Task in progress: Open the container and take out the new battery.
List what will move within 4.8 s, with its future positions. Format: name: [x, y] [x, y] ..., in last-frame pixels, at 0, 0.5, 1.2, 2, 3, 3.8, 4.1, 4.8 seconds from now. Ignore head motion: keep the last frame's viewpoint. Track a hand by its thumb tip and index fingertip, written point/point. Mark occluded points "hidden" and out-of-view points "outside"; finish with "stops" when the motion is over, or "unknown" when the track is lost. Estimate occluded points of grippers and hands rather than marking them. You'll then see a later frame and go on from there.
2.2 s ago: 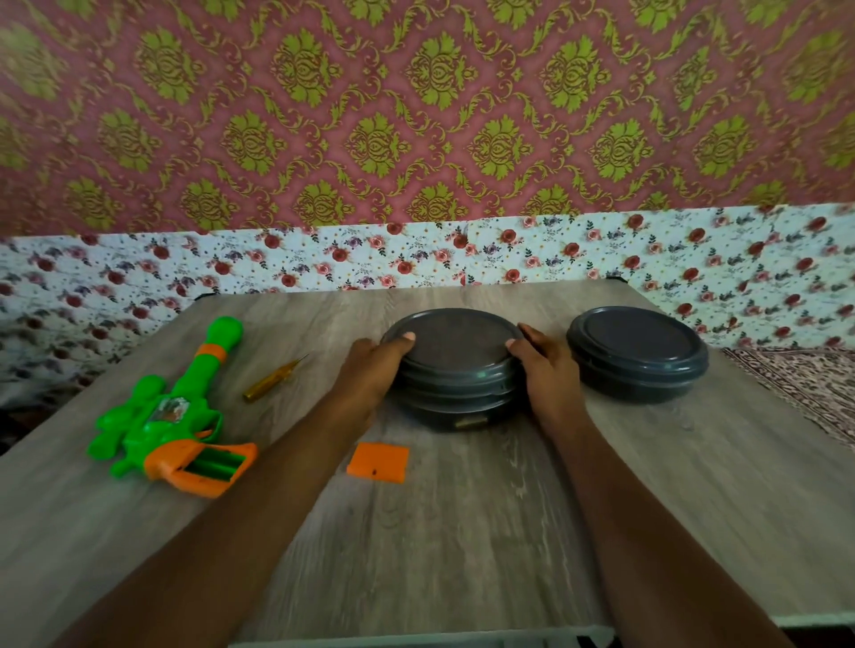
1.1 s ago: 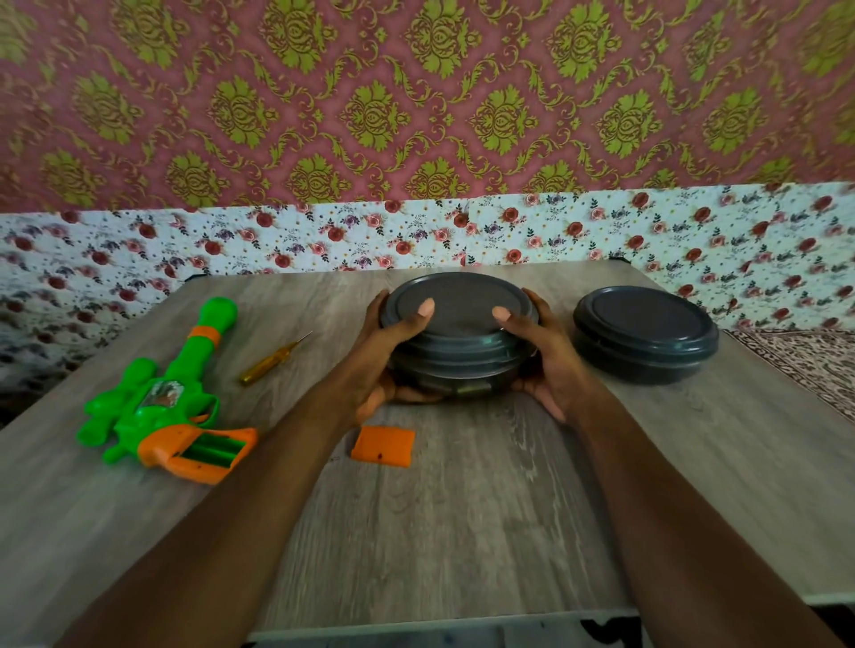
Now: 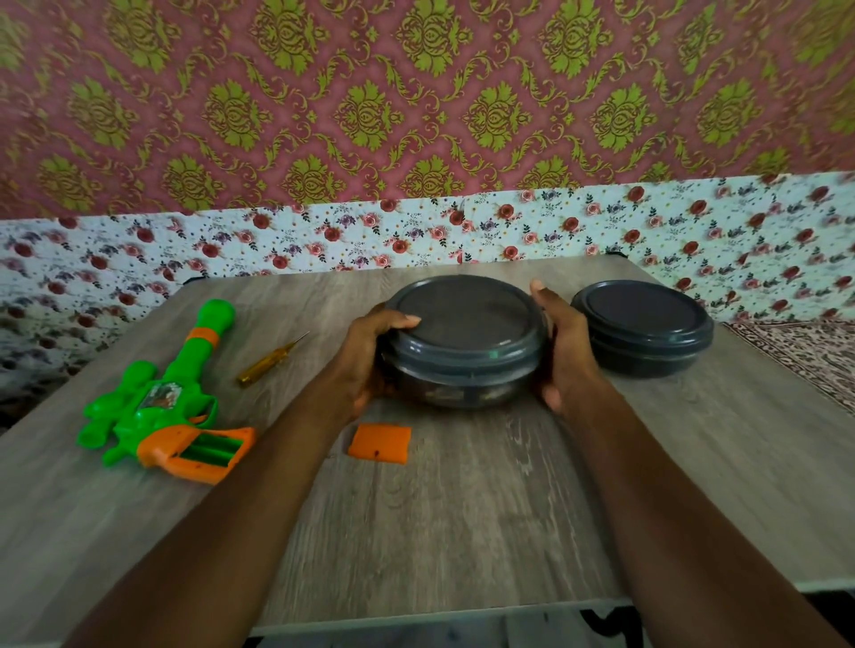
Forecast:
large round container with dark lid: [464, 341] [472, 337] [469, 328] [448, 318] [418, 277] stops
clear round plastic container: [641, 351] [641, 351] [641, 351] [641, 351] [641, 351] [562, 339] [445, 335] [384, 339]
dark grey round lid: [641, 314] [641, 314] [641, 314] [641, 314] [641, 314] [586, 310] [450, 303] [398, 317]
left hand: [419, 322]/[424, 315] [427, 313]/[427, 296] [425, 307]/[429, 313] [432, 331]/[408, 307] [414, 345]/[413, 333] [385, 344]/[387, 338] [410, 325]/[388, 298] [404, 342]/[384, 298]
right hand: [529, 284]/[499, 302] [527, 304]/[509, 309] [530, 296]/[520, 301] [482, 333]/[521, 300] [545, 333]/[547, 302] [584, 361]/[604, 318] [479, 342]/[481, 304] [439, 340]/[439, 300]

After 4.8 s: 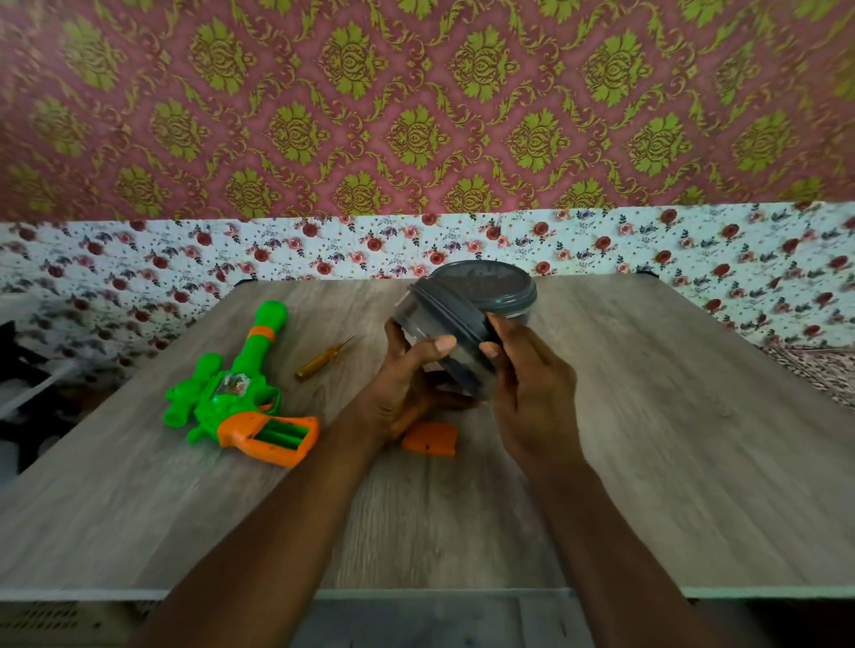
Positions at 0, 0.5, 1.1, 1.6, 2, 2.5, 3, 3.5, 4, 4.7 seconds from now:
clear round plastic container: [438, 342] [446, 338] [457, 351] [453, 338] [459, 339] [524, 343] [566, 333] [492, 350] [484, 371] [502, 378]
dark grey round lid: [458, 322] [463, 316] [516, 326] [565, 342] [582, 344] [592, 347] stops
blue AA battery: hidden hidden hidden [470, 349] [475, 353] [510, 358] [539, 363] [563, 366] [588, 360] [572, 334]
left hand: [460, 346]/[435, 306] [469, 338]/[445, 316] [435, 345]/[467, 319] [418, 330]/[459, 305] [427, 320]/[469, 306] [530, 291]/[514, 315] [600, 278]/[566, 291] [482, 310]/[489, 322] [427, 319]/[440, 344] [445, 327]/[439, 358]
right hand: [495, 344]/[493, 309] [491, 352]/[502, 312] [559, 342]/[569, 309] [567, 369]/[563, 344] [560, 340]/[554, 339] [536, 347]/[522, 350] [549, 372]/[536, 358] [540, 358]/[541, 358] [576, 359]/[582, 355] [570, 331]/[553, 327]

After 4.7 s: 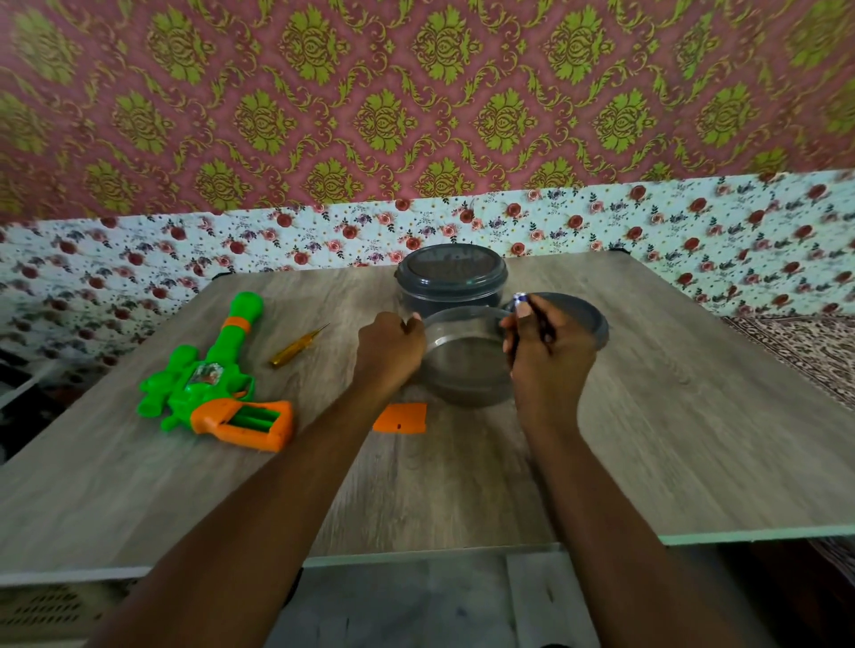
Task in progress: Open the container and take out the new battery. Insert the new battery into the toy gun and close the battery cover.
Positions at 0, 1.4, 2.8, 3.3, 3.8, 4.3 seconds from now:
blue AA battery: [529, 309] [301, 401] [291, 398] [246, 405] [232, 408] hidden
left hand: [413, 309]/[410, 340] [240, 384]/[156, 397] [227, 386]/[233, 381] stops
right hand: [527, 306]/[512, 304] [261, 403]/[270, 402] [259, 402]/[279, 403] [250, 419]/[260, 385] [231, 422]/[258, 380] [245, 412]/[279, 388]

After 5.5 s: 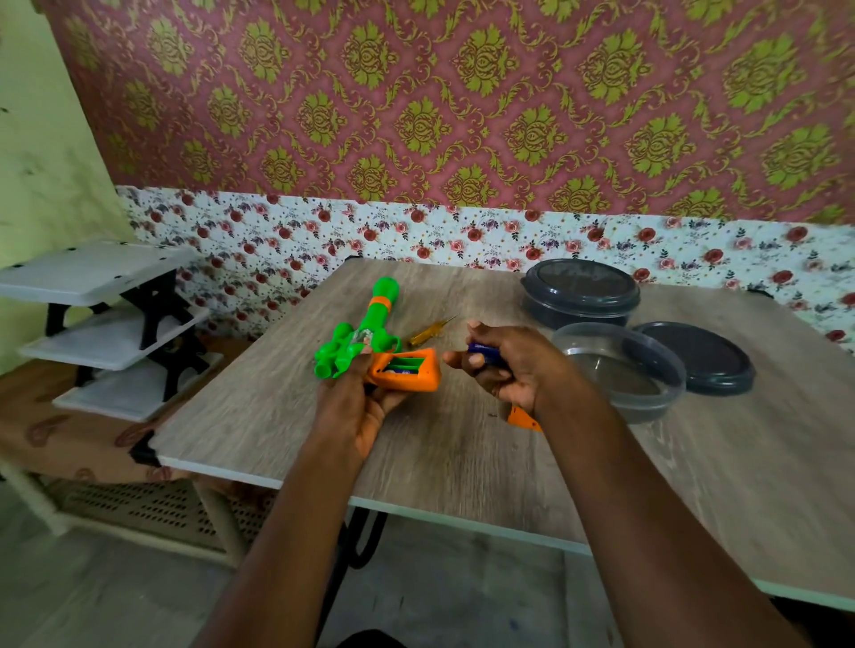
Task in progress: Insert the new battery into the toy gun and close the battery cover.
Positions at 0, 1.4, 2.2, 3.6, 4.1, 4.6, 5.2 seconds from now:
blue AA battery: [485, 351] [444, 333] [411, 349] [413, 377] [408, 372] [410, 378] [415, 376]
blue AA battery: hidden hidden hidden hidden [468, 378] [470, 378] [486, 368]
left hand: [372, 350]/[373, 343] [379, 351]/[378, 344] [380, 356]/[385, 346] [381, 354]/[390, 349] [377, 352]/[381, 345] stops
right hand: [470, 332]/[471, 341] [428, 337]/[426, 339] [394, 356]/[397, 369] [414, 377]/[433, 370] [415, 369]/[447, 368] [414, 375]/[449, 359] [476, 369]/[458, 340]

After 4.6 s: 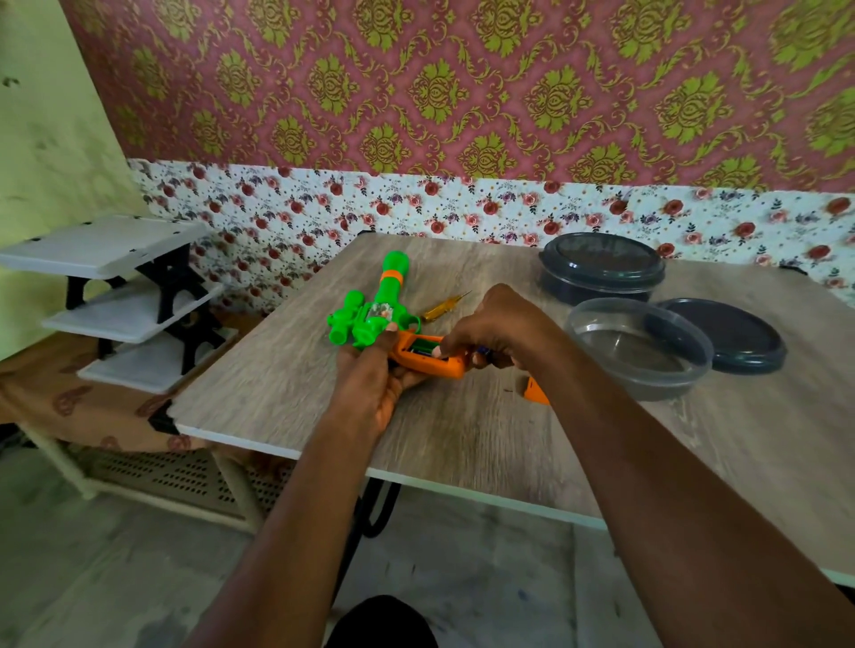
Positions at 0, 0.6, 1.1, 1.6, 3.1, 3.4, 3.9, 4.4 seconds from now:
blue AA battery: [486, 353] [503, 342] [499, 335] [470, 320] [434, 357] stops
left hand: [396, 328]/[392, 318] [398, 332]/[388, 320] [398, 332]/[386, 321] [397, 331]/[389, 323] [405, 333]/[396, 327] [404, 334]/[404, 330] stops
right hand: [429, 349]/[465, 333] [493, 344]/[474, 314] [486, 290]/[479, 323] [473, 313]/[463, 309] [442, 348]/[429, 329] [430, 335]/[425, 326] [435, 349]/[423, 350] [445, 358]/[433, 367]

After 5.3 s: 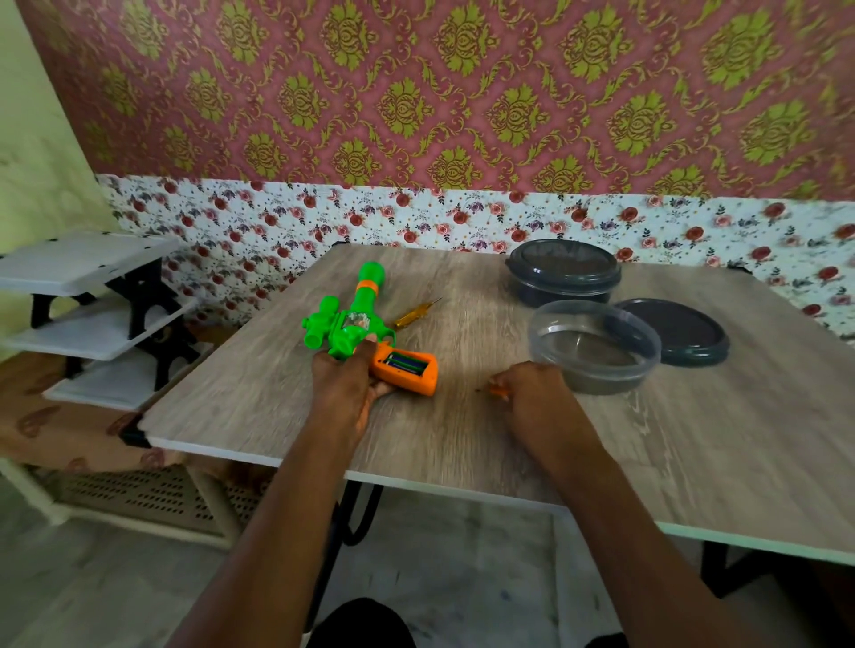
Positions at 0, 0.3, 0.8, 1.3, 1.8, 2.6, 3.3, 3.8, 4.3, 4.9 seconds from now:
orange battery cover: [498, 390] [497, 379] [464, 341] [418, 354] [416, 365] [415, 368] [424, 378] [426, 382] stops
left hand: [373, 339]/[363, 327] [373, 340]/[362, 327] [374, 338]/[367, 329] [375, 339]/[369, 333] [381, 340]/[375, 337] [378, 338]/[373, 337] [395, 353]/[382, 336] [401, 349]/[374, 340] [402, 353]/[369, 347] [401, 352]/[365, 342]
right hand: [504, 387]/[492, 385] [498, 381]/[498, 375] [454, 351]/[457, 333] [413, 356]/[426, 347] [401, 373]/[414, 351] [405, 376]/[409, 361] [471, 340]/[456, 324] [497, 392]/[481, 384] [481, 386]/[475, 384] [472, 353]/[462, 350]

